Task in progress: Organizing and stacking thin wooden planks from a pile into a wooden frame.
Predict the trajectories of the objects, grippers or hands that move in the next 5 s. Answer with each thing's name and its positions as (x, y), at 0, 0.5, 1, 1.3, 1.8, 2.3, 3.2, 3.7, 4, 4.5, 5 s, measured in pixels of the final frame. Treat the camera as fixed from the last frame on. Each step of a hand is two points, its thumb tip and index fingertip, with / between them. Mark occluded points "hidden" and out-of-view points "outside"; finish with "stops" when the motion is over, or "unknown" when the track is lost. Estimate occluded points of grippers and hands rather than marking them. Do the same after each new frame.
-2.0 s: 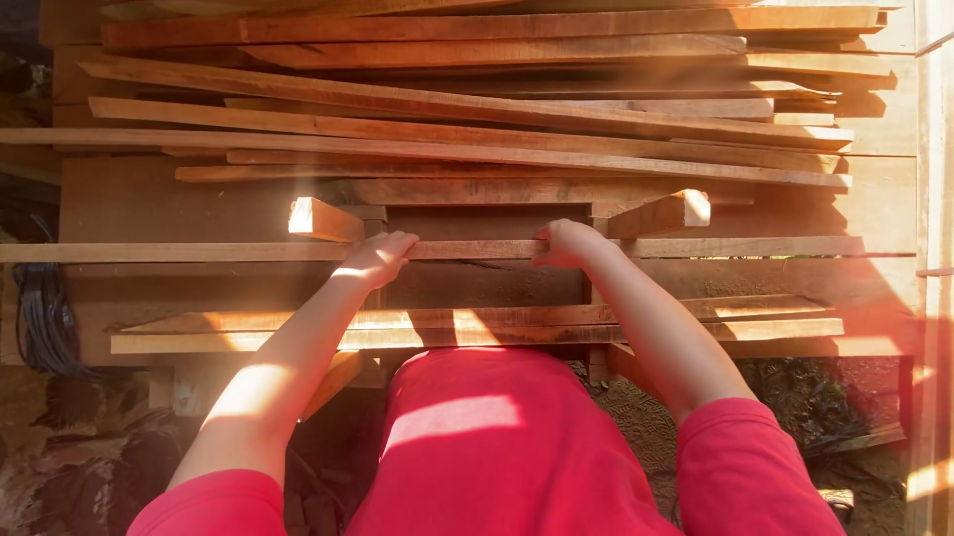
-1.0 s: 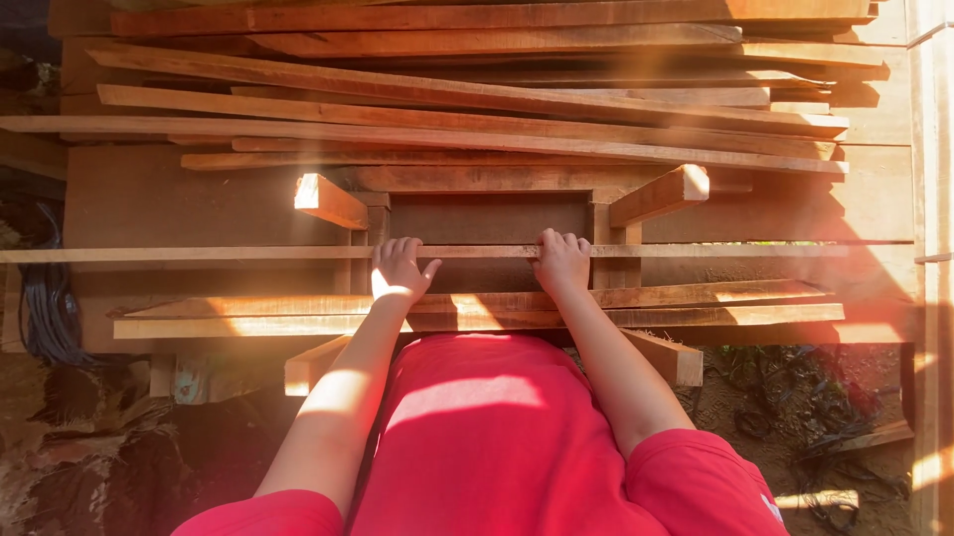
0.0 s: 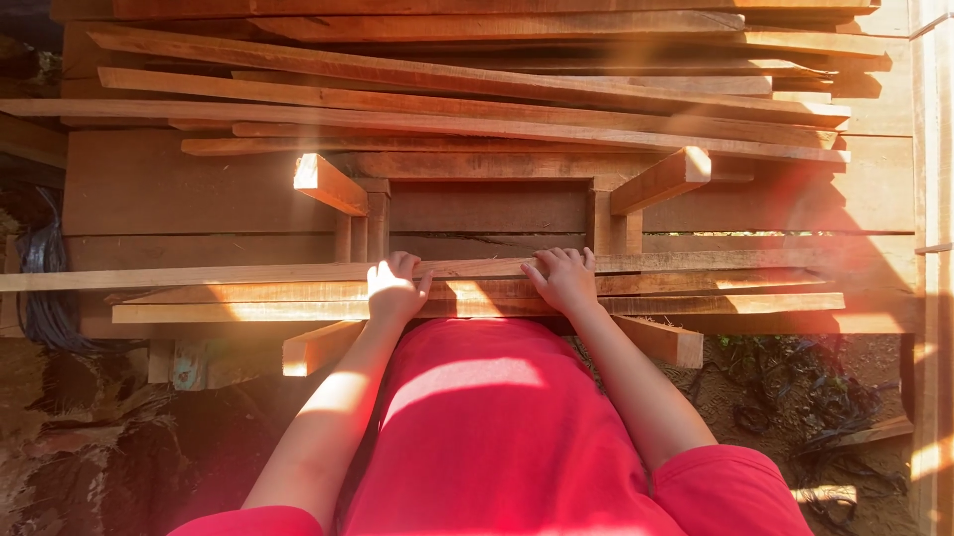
long pale wooden plank: (422, 270) (431, 268) (435, 270) (437, 270) (434, 275) (438, 273) (434, 269) (439, 273) (452, 282) (453, 302) (447, 307)
left hand: (432, 275)/(416, 261) (433, 275)/(418, 263) (432, 277)/(425, 269) (434, 275)/(420, 255) (431, 273)/(422, 274) (437, 275)/(423, 263) (441, 277)/(434, 264) (445, 280)/(432, 267) (457, 296)/(439, 268) (443, 316)/(441, 294) (438, 321)/(436, 299)
right hand: (527, 268)/(536, 256) (528, 273)/(540, 256) (529, 271)/(545, 264) (530, 274)/(542, 254) (530, 272)/(534, 263) (526, 273)/(536, 258) (519, 267)/(532, 253) (516, 277)/(530, 259) (529, 290)/(541, 266) (539, 314)/(536, 286) (536, 325)/(536, 294)

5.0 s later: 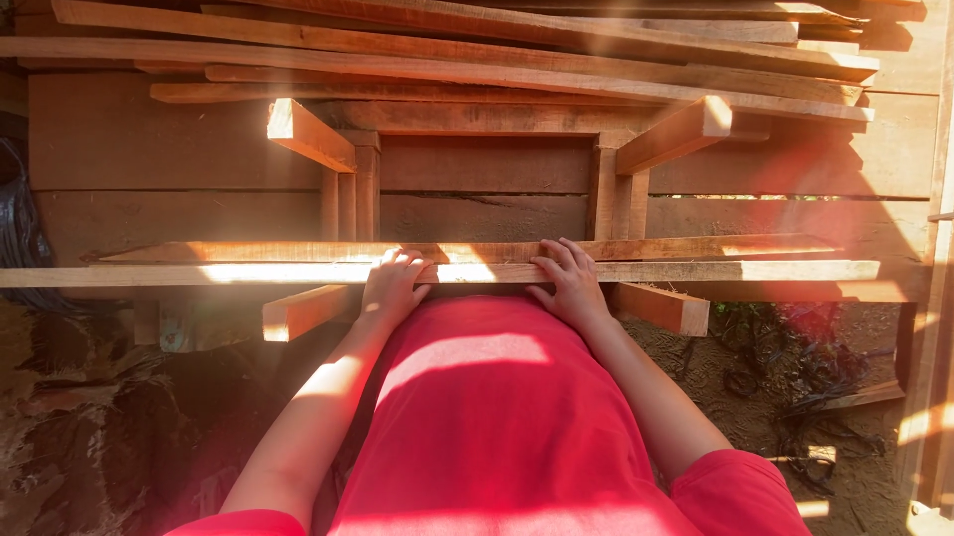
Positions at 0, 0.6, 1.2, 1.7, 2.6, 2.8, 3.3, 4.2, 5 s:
long pale pinkish wooden plank: (435, 69) (435, 69) (435, 69) (451, 75) (478, 114) (469, 153) (458, 175) (448, 221) (449, 232)
left hand: (429, 287)/(427, 264) (429, 256)/(415, 245) (460, 166)/(448, 149) (436, 96)/(423, 58) (422, 138)/(406, 99) (420, 173)/(406, 147) (439, 194)/(432, 176) (444, 227)/(433, 220) (445, 248)/(431, 227)
right hand: (531, 292)/(532, 260) (527, 246)/(536, 238) (525, 114)/(548, 76) (536, 101)/(548, 67) (536, 142)/(571, 108) (520, 174)/(548, 152) (505, 188)/(527, 169) (509, 217)/(525, 217) (507, 242)/(524, 222)

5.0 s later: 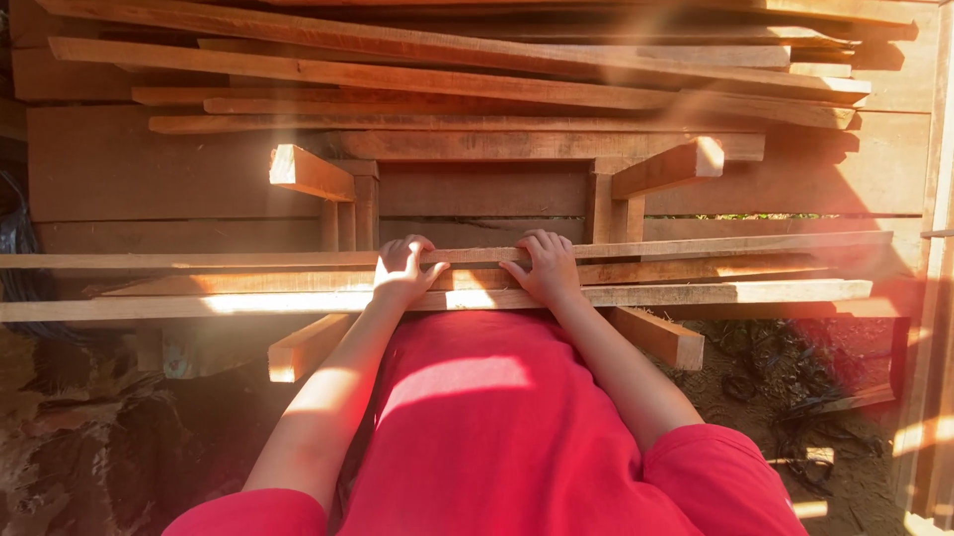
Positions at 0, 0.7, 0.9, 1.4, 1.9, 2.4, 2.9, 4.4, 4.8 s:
long pale pinkish wooden plank: (447, 256) (448, 254) (450, 256) (457, 269) (453, 276) (461, 275) (468, 273) (465, 277) (461, 270)
left hand: (443, 270)/(429, 251) (440, 261)/(436, 247) (447, 264)/(430, 244) (447, 282)/(424, 268) (441, 287)/(438, 270) (439, 290)/(440, 272) (446, 289)/(446, 267) (464, 302)/(439, 269) (462, 238)/(441, 233)
right hand: (503, 266)/(519, 246) (506, 253)/(512, 243) (500, 265)/(515, 239) (507, 280)/(519, 260) (508, 288)/(510, 266) (513, 283)/(516, 267) (507, 286)/(517, 272) (495, 290)/(513, 266) (500, 219)/(512, 214)

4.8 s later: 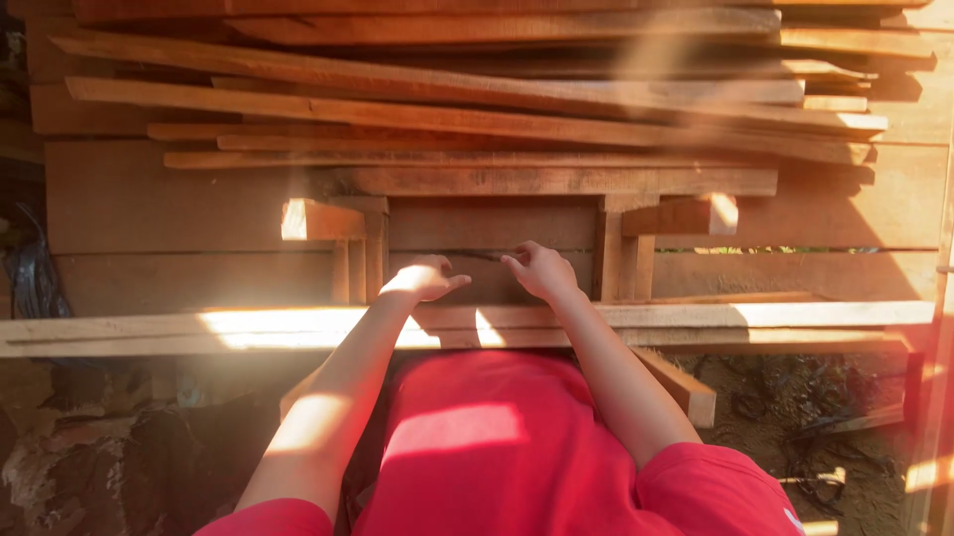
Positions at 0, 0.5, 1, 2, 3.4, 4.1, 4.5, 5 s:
orange-brown wooden plank: (559, 3) (559, 3) (559, 3) (493, 29) (523, 221) (470, 240) (475, 236) (474, 275)
brown wooden plank with dark edge: (467, 83) (461, 81) (458, 101) stops
left hand: (468, 282)/(447, 274) (451, 100)/(430, 55) outside (407, 26)/outside (439, 251)/(434, 233) (437, 254)/(435, 235) (452, 246)/(433, 230) (447, 265)/(433, 278)
right hand: (506, 263)/(518, 256) (521, 109)/(545, 75) outside (567, 32)/outside (536, 235)/(548, 205) (517, 247)/(529, 230) (510, 248)/(521, 227) (508, 272)/(521, 269)

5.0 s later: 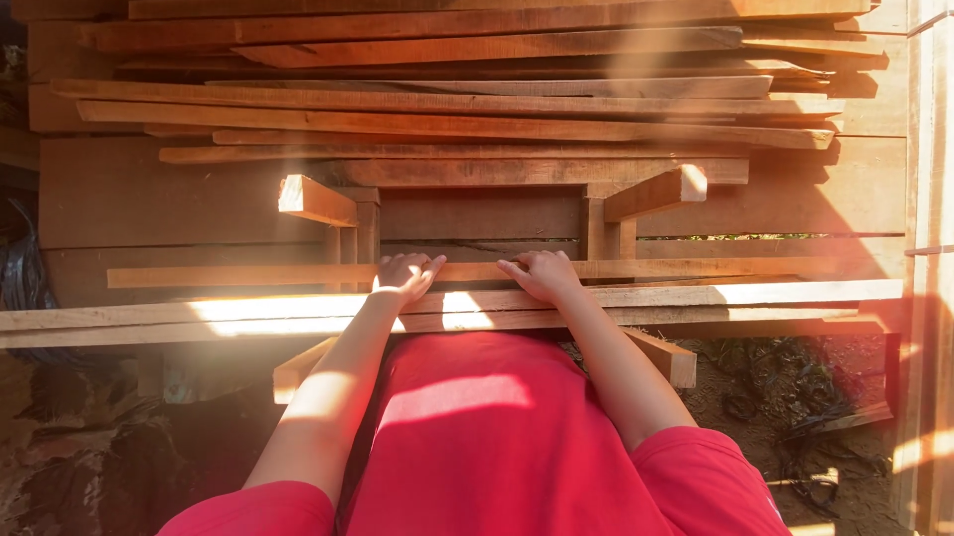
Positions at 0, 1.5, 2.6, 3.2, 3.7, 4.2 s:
orange-brown wooden plank: (470, 271) (468, 283) (479, 285) (470, 300) (473, 321) (472, 316)
left hand: (443, 260)/(430, 274) (439, 267)/(421, 279) (436, 274)/(423, 288) (441, 320)/(420, 292) (422, 341)/(413, 320) (419, 336)/(414, 313)
right hand: (502, 264)/(514, 263) (503, 280)/(523, 273) (510, 275)/(514, 272) (508, 313)/(515, 282) (523, 341)/(516, 315) (526, 331)/(514, 307)

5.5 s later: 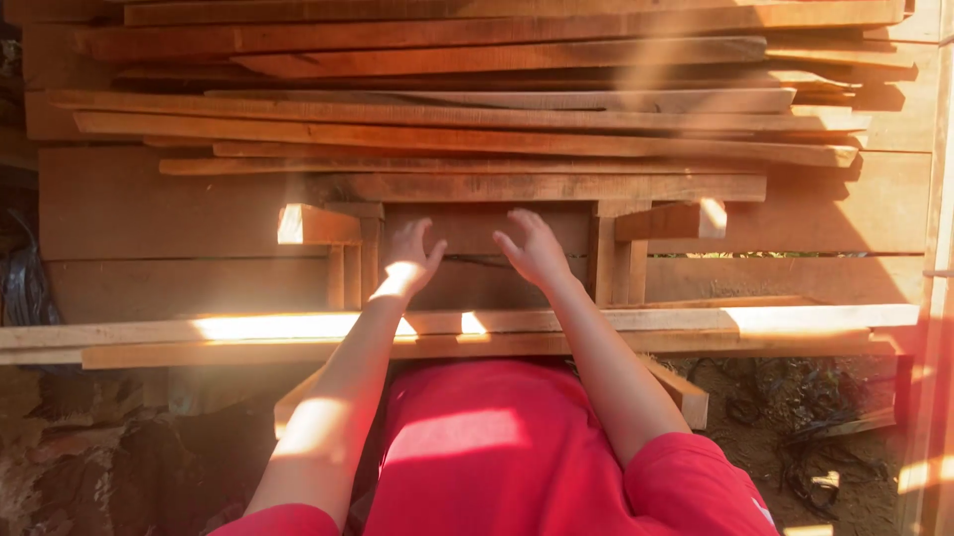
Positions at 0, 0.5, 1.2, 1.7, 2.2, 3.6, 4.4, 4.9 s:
brown wooden plank with dark edge: (458, 115) (459, 116) (472, 130) (483, 292) (478, 257) (476, 269) stops
left hand: (444, 244)/(429, 223) (417, 135)/(393, 107) (395, 147)/(398, 118) (404, 322)/(395, 297) (415, 276)/(415, 254) (431, 281)/(414, 260) (442, 280)/(413, 265) (434, 286)/(422, 262)
right hand: (497, 238)/(510, 214) (512, 129)/(527, 106) (536, 154)/(539, 120) (565, 313)/(571, 279) (534, 276)/(538, 241) (521, 285)/(530, 263) (517, 281)/(532, 265) (514, 283)/(531, 255)

